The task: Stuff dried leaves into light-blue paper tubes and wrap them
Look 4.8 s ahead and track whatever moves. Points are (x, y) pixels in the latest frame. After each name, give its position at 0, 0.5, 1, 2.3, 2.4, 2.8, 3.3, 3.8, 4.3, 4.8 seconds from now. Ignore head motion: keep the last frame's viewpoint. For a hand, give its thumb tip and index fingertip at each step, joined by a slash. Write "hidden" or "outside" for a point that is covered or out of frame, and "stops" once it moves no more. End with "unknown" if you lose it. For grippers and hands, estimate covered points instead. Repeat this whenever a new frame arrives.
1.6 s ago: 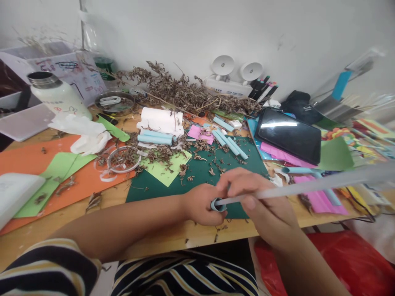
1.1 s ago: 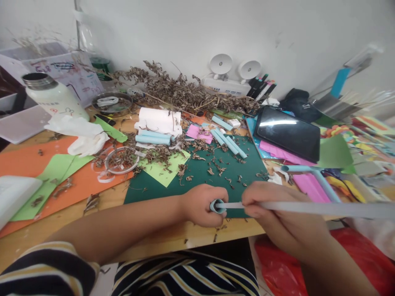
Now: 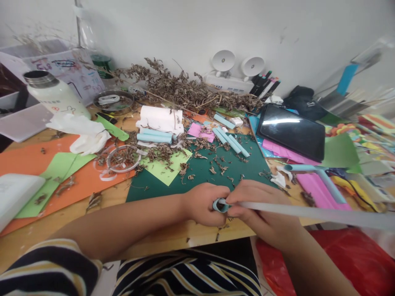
translucent glue stick: (296, 211) (293, 193) (299, 207) (285, 210) (284, 215) (284, 208) (282, 202) (278, 210) (285, 200) (284, 198)
right hand: (224, 207)/(223, 208) (230, 200)/(232, 204) (244, 207)/(234, 208) (243, 211)/(234, 206) (250, 209)/(239, 202) (242, 207)/(231, 203) (246, 203)/(233, 199) (251, 209)/(237, 207) (258, 204)/(241, 199) (248, 203)/(235, 202)

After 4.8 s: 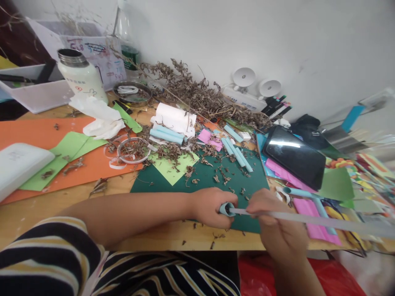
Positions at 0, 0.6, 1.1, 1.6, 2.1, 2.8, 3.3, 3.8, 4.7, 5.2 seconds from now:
light-blue paper tube: (226, 210) (227, 210) (227, 210) (226, 209) (227, 209) (219, 193) (218, 188) (223, 201) (217, 196) (216, 196)
translucent glue stick: (299, 219) (303, 224) (301, 225) (337, 232) (262, 240) (217, 245) (246, 243) (290, 260) (275, 286) outside
left hand: (229, 221)/(230, 215) (228, 221)/(231, 216) (229, 221)/(231, 216) (229, 220)/(227, 214) (228, 224)/(221, 211) (213, 202)/(216, 190) (206, 196)/(215, 186) (211, 207)/(213, 193) (217, 206)/(218, 194) (216, 205)/(217, 194)
right hand: (261, 217)/(246, 213) (265, 221)/(247, 214) (260, 219)/(245, 213) (313, 231)/(296, 223) unknown

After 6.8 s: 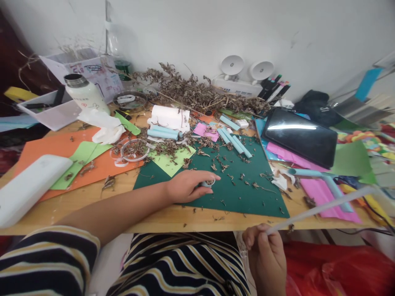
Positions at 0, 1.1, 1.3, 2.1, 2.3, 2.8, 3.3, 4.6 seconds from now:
light-blue paper tube: (208, 183) (207, 186) (207, 186) (208, 186) (207, 183) (207, 185) (205, 172) (187, 173)
translucent glue stick: (315, 210) (275, 191) (287, 180) (260, 167) (260, 168) (260, 166) (259, 167) (253, 165)
left hand: (209, 191)/(215, 183) (209, 191)/(205, 191) (209, 193)/(211, 189) (209, 194)/(216, 184) (209, 193)/(216, 179) (207, 194)/(215, 180) (211, 180)/(214, 167) (201, 176)/(192, 177)
right hand: (261, 233)/(258, 231) (261, 223)/(257, 218) (273, 211)/(270, 204) (255, 182)/(259, 183) (254, 185)/(258, 186) (264, 185)/(264, 188) (259, 179)/(264, 166) (205, 156)/(204, 156)

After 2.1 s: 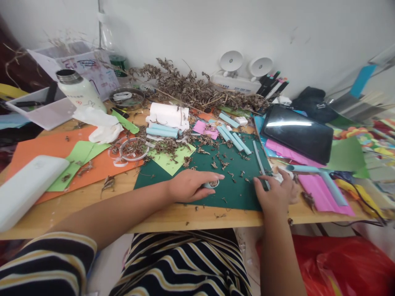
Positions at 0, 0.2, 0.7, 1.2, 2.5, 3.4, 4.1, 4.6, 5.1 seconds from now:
light-blue paper tube: (211, 184) (210, 182) (210, 183) (208, 170) (190, 172) (192, 175) (197, 180) stops
small dried leaf piece: hidden hidden hidden hidden hidden (216, 156) (210, 168) (207, 173) (206, 167)
left hand: (212, 193)/(219, 183) (212, 191)/(219, 177) (210, 192)/(218, 178) (214, 179)/(216, 165) (204, 174)/(194, 176) (205, 176)/(196, 177) (209, 184)/(199, 184) stops
right hand: (256, 179)/(260, 180) (255, 182)/(259, 183) (265, 182)/(265, 185) (261, 176)/(265, 163) (206, 154)/(205, 154) (214, 161)/(216, 155) (212, 169)/(216, 167) (208, 173)/(205, 172) (207, 168)/(207, 170)

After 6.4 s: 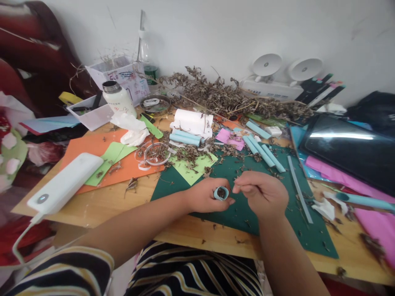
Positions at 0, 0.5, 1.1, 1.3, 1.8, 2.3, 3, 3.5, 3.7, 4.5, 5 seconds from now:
small dried leaf piece: (236, 187) (222, 194) hidden hidden hidden hidden hidden hidden hidden hidden hidden
clump of dried leaves: hidden hidden hidden hidden (225, 150) (225, 150) (225, 150) (229, 152) (239, 147) (214, 192) (212, 182)
left hand: (233, 203)/(222, 199) (229, 206)/(228, 201) (236, 214)/(242, 204) (236, 216)/(238, 210) (230, 208)/(225, 204) (231, 206)/(225, 203) (232, 205)/(223, 202) (232, 204)/(222, 200) (232, 203)/(222, 200) (230, 200)/(222, 197) (227, 202)/(231, 194)
right hand: (239, 186)/(234, 185) (226, 196)/(226, 198) (221, 220)/(220, 205) (228, 218)/(223, 208) (233, 207)/(223, 200) (235, 213)/(222, 202) (223, 155)/(237, 145) (231, 152)/(231, 149) (238, 146)/(238, 145) (231, 186)/(229, 188) (231, 195)/(219, 190)

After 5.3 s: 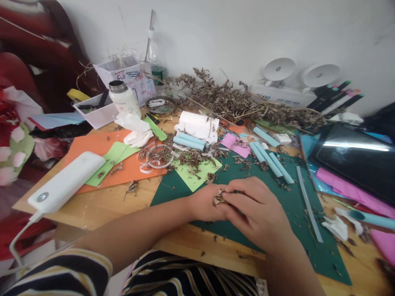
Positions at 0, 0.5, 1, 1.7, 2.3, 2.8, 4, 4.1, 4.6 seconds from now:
clump of dried leaves: (220, 197) (210, 202) (207, 202) (204, 203) (227, 207) (223, 203) (221, 204) (218, 203) (213, 202)
left hand: (234, 214)/(235, 206) (232, 213)/(234, 207) (234, 212)/(236, 206) (230, 211)/(229, 205) (237, 214)/(239, 200) (234, 208)/(234, 200) (232, 209)/(226, 202) (230, 210)/(227, 202) (230, 208)/(229, 200)
right hand: (225, 203)/(224, 205) (227, 201)/(224, 204) (227, 204)/(221, 205) (227, 205)/(221, 202) (222, 204)/(221, 195) (228, 211)/(226, 203) (227, 198)/(231, 199) (226, 198)/(231, 202) (233, 200)/(221, 197)

